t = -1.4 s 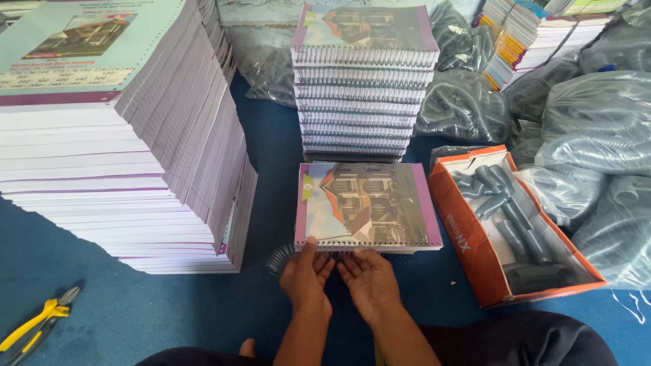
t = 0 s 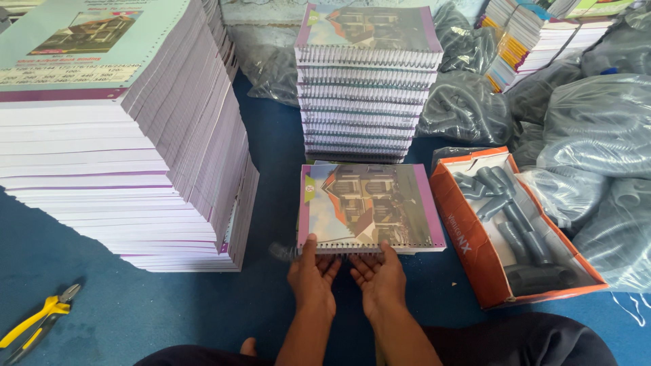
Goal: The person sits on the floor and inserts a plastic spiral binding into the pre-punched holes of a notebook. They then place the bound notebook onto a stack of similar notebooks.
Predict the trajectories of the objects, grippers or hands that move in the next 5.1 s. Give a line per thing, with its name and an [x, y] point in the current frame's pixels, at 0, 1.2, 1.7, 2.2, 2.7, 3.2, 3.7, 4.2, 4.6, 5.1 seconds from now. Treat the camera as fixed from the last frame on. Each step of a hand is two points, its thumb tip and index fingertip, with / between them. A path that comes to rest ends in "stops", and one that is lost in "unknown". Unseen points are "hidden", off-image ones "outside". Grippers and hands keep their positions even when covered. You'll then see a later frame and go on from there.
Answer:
left hand: [311, 240]/[315, 242] [328, 238]/[329, 254] [312, 241]/[318, 244] [303, 236]/[317, 244] [316, 242]/[314, 238] [309, 231]/[319, 244] [306, 240]/[311, 241] [302, 242]/[309, 236] [314, 235]/[310, 249] [300, 244]/[304, 237]
right hand: [385, 241]/[368, 245] [372, 246]/[368, 243] [369, 237]/[363, 256] [392, 241]/[372, 250] [388, 235]/[370, 249] [366, 253]/[369, 240] [379, 240]/[368, 246] [369, 243]/[367, 252] [386, 240]/[363, 242] [393, 236]/[372, 259]

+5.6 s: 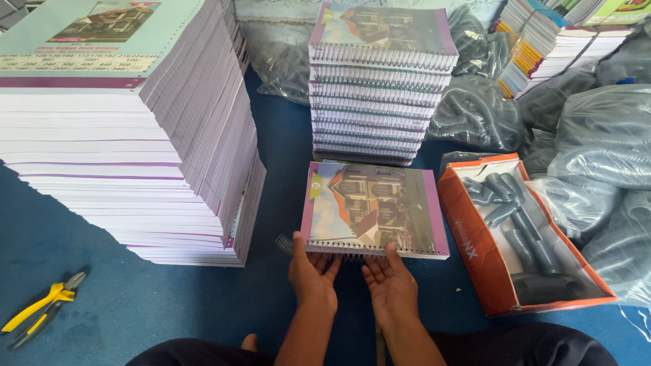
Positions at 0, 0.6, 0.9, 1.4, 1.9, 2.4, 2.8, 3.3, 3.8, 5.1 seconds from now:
left hand: [298, 238]/[310, 243] [311, 236]/[317, 241] [323, 246]/[319, 243] [308, 241]/[316, 242] [312, 232]/[318, 246] [310, 242]/[315, 243] [308, 241]/[314, 243] [314, 248]/[314, 243] [308, 238]/[319, 239] [328, 239]/[327, 248]
right hand: [391, 245]/[382, 248] [378, 254]/[380, 248] [386, 239]/[372, 252] [374, 246]/[370, 256] [402, 247]/[382, 249] [396, 237]/[380, 254] [405, 241]/[385, 248] [403, 242]/[386, 255] [386, 251]/[384, 251] [406, 249]/[387, 246]

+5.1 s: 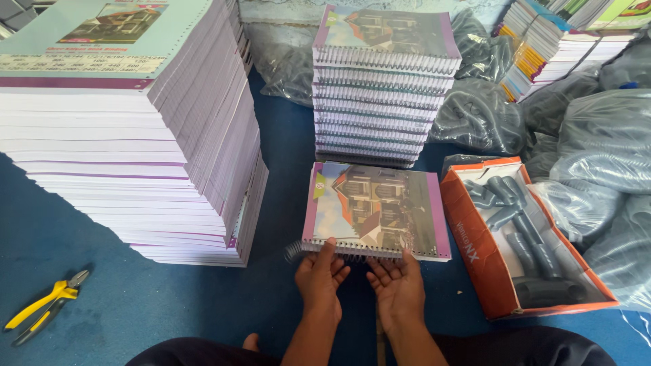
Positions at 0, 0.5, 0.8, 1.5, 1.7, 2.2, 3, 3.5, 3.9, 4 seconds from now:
left hand: [331, 239]/[330, 249] [309, 243]/[315, 242] [304, 240]/[315, 250] [312, 241]/[313, 242] [307, 234]/[313, 241] [323, 235]/[325, 248] [320, 237]/[327, 242] [332, 234]/[333, 249] [312, 242]/[323, 245] [307, 242]/[317, 240]
right hand: [409, 250]/[390, 246] [411, 242]/[392, 254] [412, 241]/[392, 259] [413, 252]/[398, 249] [412, 249]/[396, 252] [393, 258]/[391, 248] [391, 256]/[389, 255] [418, 251]/[394, 251] [413, 241]/[396, 264] [413, 243]/[393, 265]

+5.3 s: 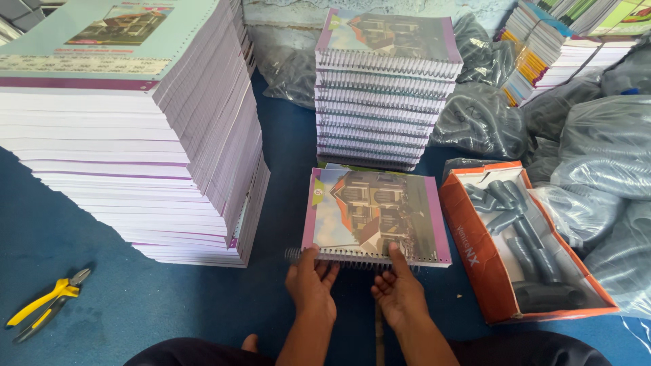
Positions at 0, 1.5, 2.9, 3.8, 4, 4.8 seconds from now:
left hand: [313, 248]/[314, 248] [308, 237]/[321, 238] [309, 242]/[316, 238] [324, 241]/[322, 250] [317, 233]/[324, 244] [328, 246]/[323, 242]
right hand: [392, 246]/[386, 263] [424, 258]/[399, 255] [400, 254]/[397, 253] [398, 250]/[390, 254] [392, 252]/[391, 253] [398, 249]/[388, 265]

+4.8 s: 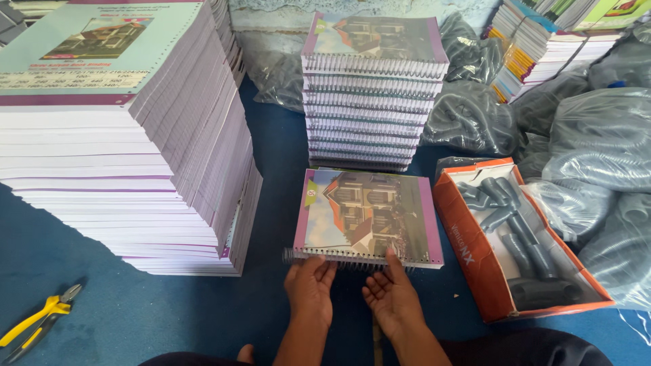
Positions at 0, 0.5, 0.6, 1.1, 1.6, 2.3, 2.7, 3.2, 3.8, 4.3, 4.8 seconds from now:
left hand: [319, 252]/[314, 249] [313, 243]/[320, 251] [309, 249]/[314, 247] [316, 247]/[310, 254] [311, 253]/[312, 248] [310, 251]/[308, 251] [307, 247]/[315, 243] [308, 245]/[314, 248] [298, 247]/[305, 248] [306, 240]/[312, 254] [316, 242]/[318, 262]
right hand: [390, 252]/[381, 268] [419, 255]/[395, 259] [417, 255]/[392, 265] [419, 256]/[395, 267] [401, 249]/[388, 261] [393, 258]/[389, 254] [391, 248]/[384, 266] [424, 251]/[403, 258] [401, 256]/[398, 256] [396, 261]/[395, 256] [400, 262]/[397, 255]

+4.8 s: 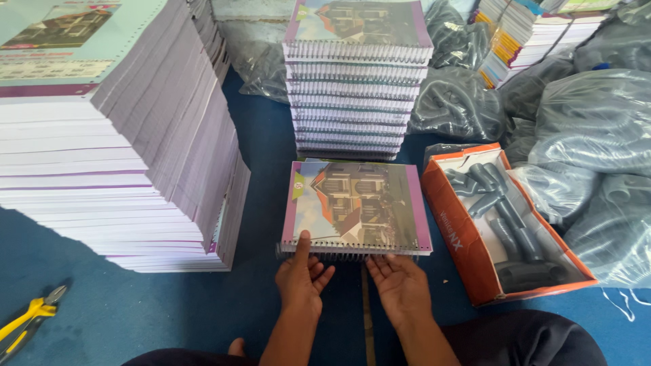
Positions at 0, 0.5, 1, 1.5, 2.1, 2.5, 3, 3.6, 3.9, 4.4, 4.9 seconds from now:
left hand: [307, 234]/[310, 254] [308, 237]/[312, 249] [293, 240]/[298, 237] [292, 234]/[306, 249] [316, 238]/[316, 253] [304, 244]/[306, 248] [302, 245]/[302, 242] [302, 245]/[303, 243] [300, 245]/[302, 242] [296, 243]/[298, 247] [314, 247]/[309, 241]
right hand: [391, 251]/[389, 244] [408, 241]/[393, 245] [419, 241]/[398, 252] [397, 252]/[397, 241] [396, 249]/[392, 245] [402, 242]/[392, 246] [389, 238]/[384, 254] [401, 240]/[392, 251] [426, 243]/[406, 245] [423, 241]/[406, 240] [407, 235]/[397, 250]

